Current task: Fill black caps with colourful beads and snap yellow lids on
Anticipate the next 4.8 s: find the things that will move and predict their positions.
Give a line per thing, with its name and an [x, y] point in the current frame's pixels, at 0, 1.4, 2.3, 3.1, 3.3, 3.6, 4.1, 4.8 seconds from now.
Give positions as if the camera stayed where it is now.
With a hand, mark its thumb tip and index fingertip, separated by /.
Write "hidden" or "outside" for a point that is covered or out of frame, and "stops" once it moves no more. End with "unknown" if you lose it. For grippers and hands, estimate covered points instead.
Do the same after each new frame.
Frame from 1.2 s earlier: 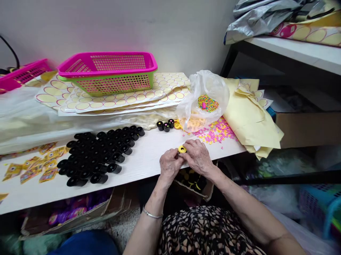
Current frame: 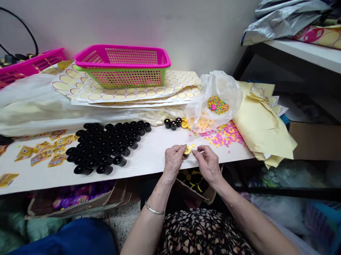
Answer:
black plastic cap: [185, 155] [186, 152] [209, 191] [204, 191] [204, 190] hidden hidden hidden
yellow plastic lid: [188, 151] [188, 149] [209, 188] [211, 189] [205, 187] hidden hidden hidden
black plastic cap: [174, 125] [174, 125] [174, 125] [174, 125] [174, 125] [174, 125] [172, 123] [183, 146]
left hand: [187, 145]/[188, 148] [187, 143]/[184, 151] [218, 197]/[217, 188] [220, 205]/[219, 198] [197, 176]/[197, 161] [175, 128]/[170, 132] [177, 123]/[172, 127] [184, 149]/[181, 153]
right hand: [193, 150]/[193, 149] [180, 151]/[183, 150] [214, 192]/[203, 177] [211, 200]/[202, 187] [203, 191]/[196, 176] [206, 185]/[198, 179] [227, 134]/[222, 132] [224, 117]/[224, 118]

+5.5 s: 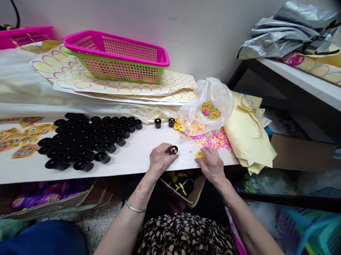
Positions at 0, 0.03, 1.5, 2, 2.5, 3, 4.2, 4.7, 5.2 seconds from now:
black plastic cap: [173, 150] [173, 150] [171, 153] [173, 152] [171, 149] [172, 153] [171, 155] [170, 155] [185, 179]
yellow plastic lid: [200, 154] [200, 154] [177, 150] [178, 150] [176, 150] [173, 149] [173, 155] [172, 152] [184, 173]
left hand: [175, 155]/[174, 151] [176, 155]/[174, 150] [176, 146]/[174, 147] [175, 147]/[175, 148] [177, 142]/[174, 149] [173, 152]/[177, 150] [173, 147]/[175, 151] [178, 160]/[176, 150] [189, 181]/[189, 173]
right hand: [199, 158]/[197, 153] [199, 158]/[197, 152] [171, 153]/[173, 145] [174, 149]/[176, 150] [171, 148]/[175, 149] [171, 149]/[173, 151] [172, 144]/[174, 151] [173, 144]/[174, 152] [192, 191]/[183, 165]

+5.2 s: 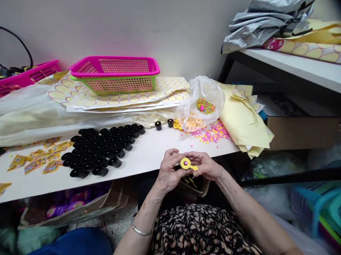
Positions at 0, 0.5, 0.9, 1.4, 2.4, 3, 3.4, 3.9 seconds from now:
yellow plastic lid: [186, 164] [195, 176] [192, 176] [188, 177] hidden hidden hidden hidden
black plastic cap: [158, 125] [158, 125] [158, 125] [158, 125] [172, 147] [174, 148] stops
left hand: [191, 170]/[190, 163] [196, 176]/[199, 178] [195, 180]/[196, 176] [188, 177]/[190, 169] [174, 148]/[172, 144] [176, 150]/[174, 143] [177, 151]/[176, 145] [177, 152]/[176, 146]
right hand: [194, 177]/[184, 157] [195, 188]/[184, 169] [191, 186]/[183, 172] [185, 183]/[180, 170] [192, 145]/[191, 148] [206, 124]/[204, 124] [211, 126]/[210, 126] [203, 152]/[201, 154]

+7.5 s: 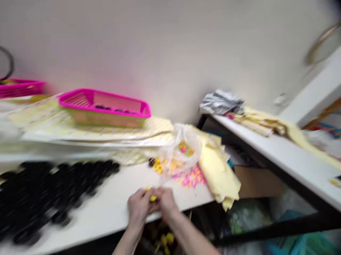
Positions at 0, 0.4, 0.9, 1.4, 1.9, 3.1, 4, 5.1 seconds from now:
yellow plastic lid: hidden [152, 204] [154, 201] [153, 201] [152, 201] [154, 205] outside [181, 246]

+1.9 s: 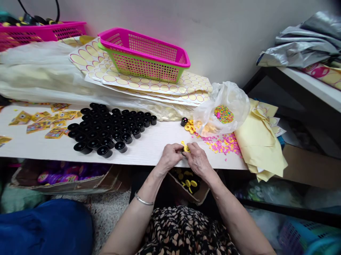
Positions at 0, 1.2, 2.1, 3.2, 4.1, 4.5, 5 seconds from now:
yellow plastic lid: [185, 147] [188, 150] [207, 202] [210, 184] [194, 184] hidden hidden
black plastic cap: [184, 122] [184, 122] [184, 122] [184, 122] [184, 122] [184, 119] [181, 140]
left hand: [184, 154]/[186, 152] [195, 157]/[192, 151] [215, 218]/[215, 209] [216, 199]/[216, 184] [179, 129]/[179, 120] [188, 122]/[186, 117] [185, 144]/[182, 136]
right hand: [186, 152]/[184, 151] [190, 148]/[191, 151] [211, 213]/[199, 195] [212, 193]/[202, 177] [191, 187]/[190, 176] [218, 153]/[215, 154] [204, 148]/[200, 150]

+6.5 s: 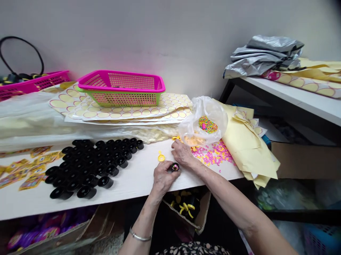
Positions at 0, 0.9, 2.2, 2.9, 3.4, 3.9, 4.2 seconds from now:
black plastic cap: [175, 167] [173, 173] [171, 174] [175, 176] [173, 173] stops
yellow plastic lid: [161, 157] [158, 156] [174, 171] [177, 174] [176, 170] stops
left hand: [178, 171]/[177, 168] [177, 178]/[174, 172] [174, 176]/[176, 170] [175, 166]/[177, 169] [176, 164]/[176, 170] stops
right hand: [173, 151]/[171, 149] [163, 156]/[163, 158] [176, 173]/[174, 175] [174, 163]/[173, 168] [171, 170]/[174, 170] [171, 169]/[174, 170] [171, 162]/[174, 169]

